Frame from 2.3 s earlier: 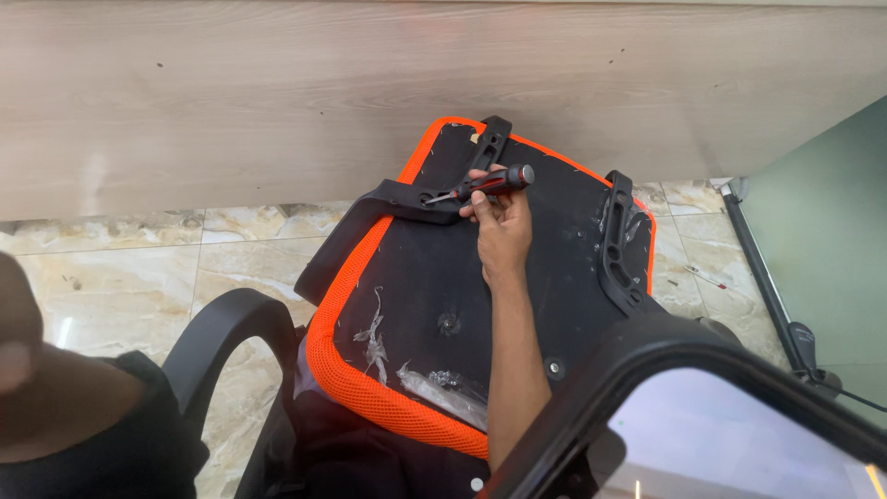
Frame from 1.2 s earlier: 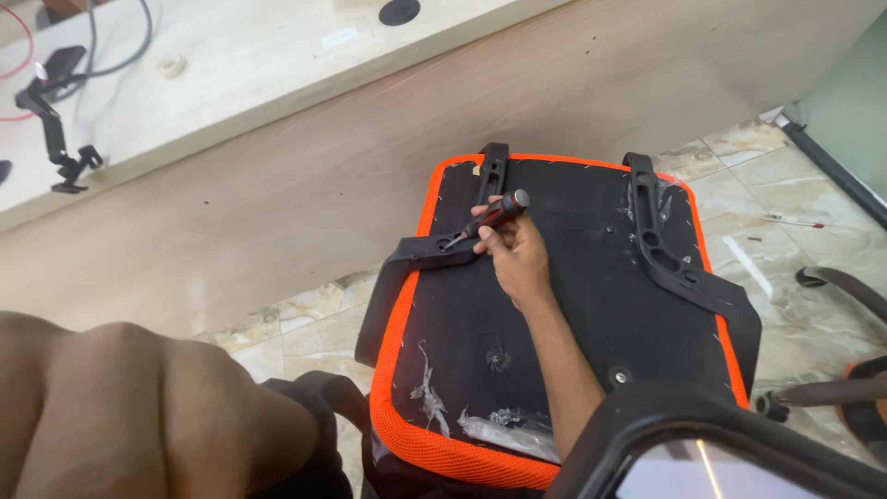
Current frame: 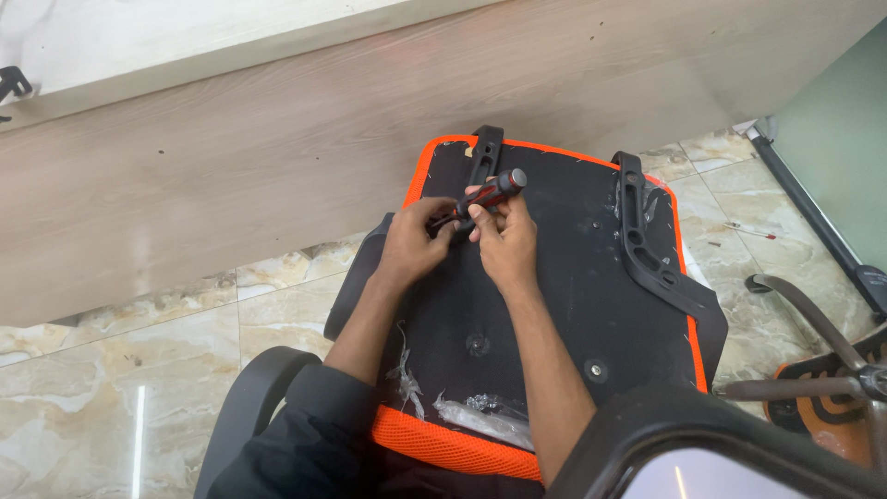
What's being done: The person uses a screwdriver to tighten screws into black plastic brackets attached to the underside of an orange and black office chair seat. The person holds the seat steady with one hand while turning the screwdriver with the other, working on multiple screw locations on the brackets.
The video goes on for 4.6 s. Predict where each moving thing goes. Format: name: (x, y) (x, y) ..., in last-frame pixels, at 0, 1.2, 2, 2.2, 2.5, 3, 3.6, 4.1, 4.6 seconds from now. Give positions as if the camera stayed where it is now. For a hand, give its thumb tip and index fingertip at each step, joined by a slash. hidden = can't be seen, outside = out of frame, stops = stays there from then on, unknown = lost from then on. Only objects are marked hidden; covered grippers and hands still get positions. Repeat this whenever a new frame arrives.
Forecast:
left hand: (451, 225)/(450, 206) outside/(676, 498) outside outside (548, 478)/(634, 470) (241, 469)/(281, 447) (367, 421)/(300, 400) unknown

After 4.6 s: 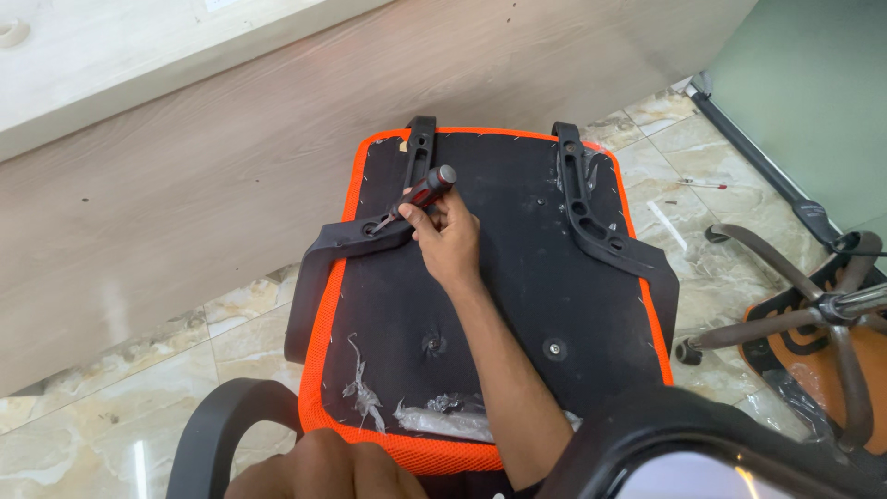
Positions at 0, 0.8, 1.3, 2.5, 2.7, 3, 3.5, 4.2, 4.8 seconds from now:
red and black screwdriver: (421, 194) (414, 191) (401, 191) (384, 190) (394, 189) (398, 192) (505, 168) (571, 196) (635, 204)
left hand: outside (403, 218)/(402, 198) (382, 230)/(374, 221) (366, 226)/(362, 229) (375, 226)/(370, 224) (382, 226)/(378, 215) (482, 257)/(471, 219) (509, 275)/(516, 231) (559, 253)/(555, 215)
right hand: (398, 206)/(411, 191) (394, 205)/(407, 188) (382, 203)/(394, 169) (363, 208)/(374, 176) (374, 205)/(387, 181) (379, 203)/(396, 174) (494, 167)/(510, 141) (559, 192)/(581, 190) (614, 196)/(647, 186)

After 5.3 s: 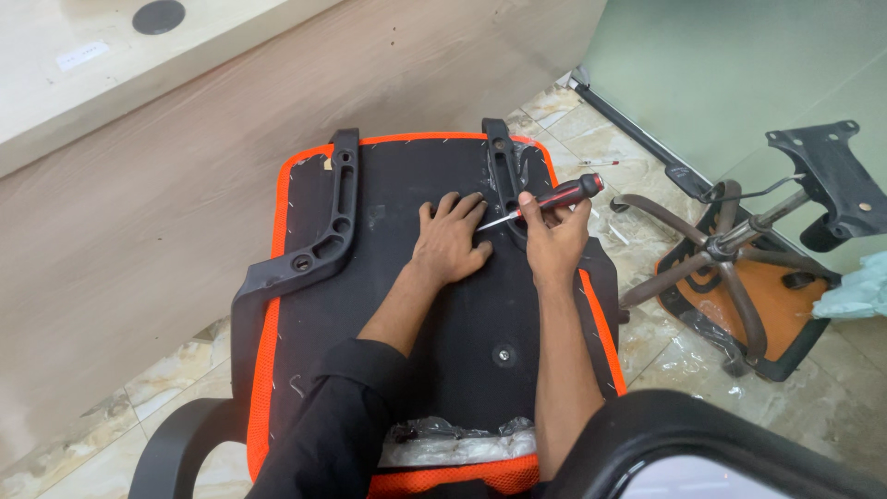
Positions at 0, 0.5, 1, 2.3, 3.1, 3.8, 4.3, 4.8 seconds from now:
red and black screwdriver: (552, 201) (557, 212) (556, 225) (564, 205) (556, 203) (532, 183) (551, 191) (541, 204)
left hand: (487, 247)/(480, 202) (502, 247)/(501, 211) (519, 277)/(502, 224) (486, 236)/(500, 212) (491, 238)/(500, 211) (491, 242)/(498, 205) (490, 243)/(499, 209) (489, 252)/(494, 212)
right hand: (525, 196)/(557, 194) (531, 212)/(565, 218) (535, 225)/(567, 229) (538, 204)/(564, 197) (531, 202)/(558, 196) (511, 187)/(535, 173) (524, 190)/(541, 187) (522, 209)/(543, 183)

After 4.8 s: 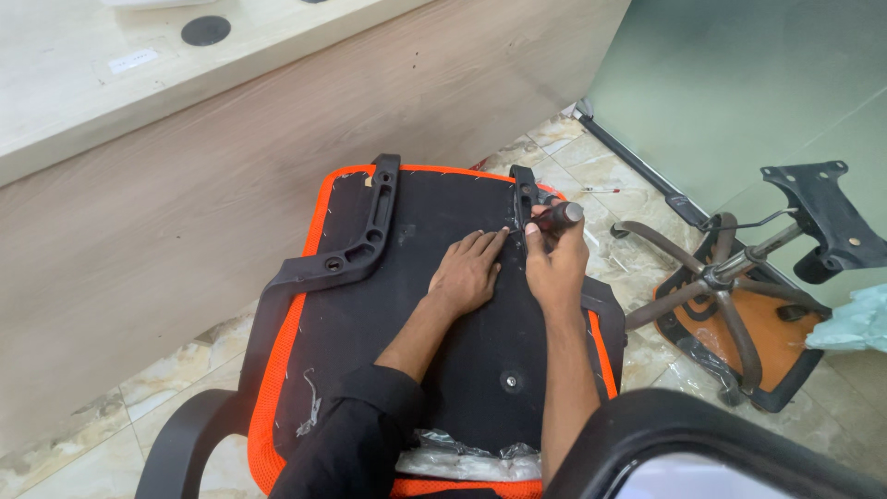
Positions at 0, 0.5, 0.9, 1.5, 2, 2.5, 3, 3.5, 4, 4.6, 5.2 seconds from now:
red and black screwdriver: (550, 220) (540, 225) (550, 227) (547, 232) (558, 224) (580, 235) (574, 236) (584, 239) (584, 234) (583, 232) (586, 240)
left hand: (496, 266)/(503, 227) (509, 265)/(509, 230) (509, 259)/(512, 232) (500, 248)/(504, 228) (502, 257)/(510, 225) (523, 264)/(532, 232) (530, 266)/(536, 231) (527, 266)/(541, 234) (523, 265)/(533, 233) stops
right hand: (532, 225)/(553, 201) (527, 237)/(563, 205) (533, 230)/(564, 213) (528, 235)/(560, 220) (546, 228)/(585, 202) (561, 235)/(604, 214) (561, 237)/(599, 217) (566, 237)/(615, 222) (574, 237)/(628, 214) (574, 236)/(614, 212) (570, 243)/(613, 223)

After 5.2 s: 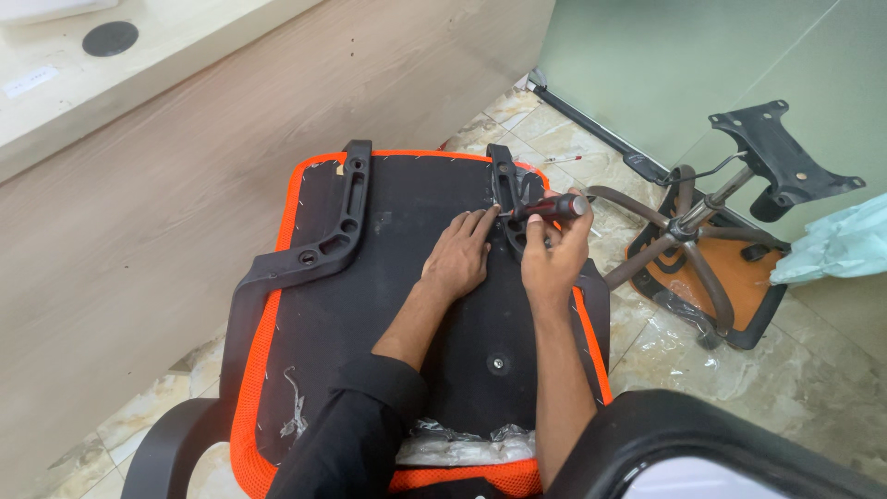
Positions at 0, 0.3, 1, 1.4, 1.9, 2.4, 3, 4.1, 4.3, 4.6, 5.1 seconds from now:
red and black screwdriver: (547, 209) (542, 207) (506, 199) (460, 205) (454, 228) (520, 223) (504, 234) (513, 212) (527, 184) (538, 165) (564, 180)
left hand: (486, 245)/(491, 207) (486, 244)/(487, 209) (473, 232)/(475, 180) (469, 214)/(456, 193) (481, 234)/(462, 198) (501, 231)/(509, 203) (459, 244)/(467, 212) (456, 238)/(472, 221) (464, 232)/(476, 219) (470, 227)/(480, 210) (496, 229)/(491, 220)
right hand: (532, 214)/(572, 189) (528, 212)/(564, 189) (497, 212)/(505, 190) (470, 216)/(475, 198) (470, 222)/(467, 208) (487, 222)/(486, 217) (479, 222)/(475, 217) (475, 220)/(489, 211) (505, 194)/(518, 178) (520, 173)/(529, 159) (542, 188)/(548, 178)

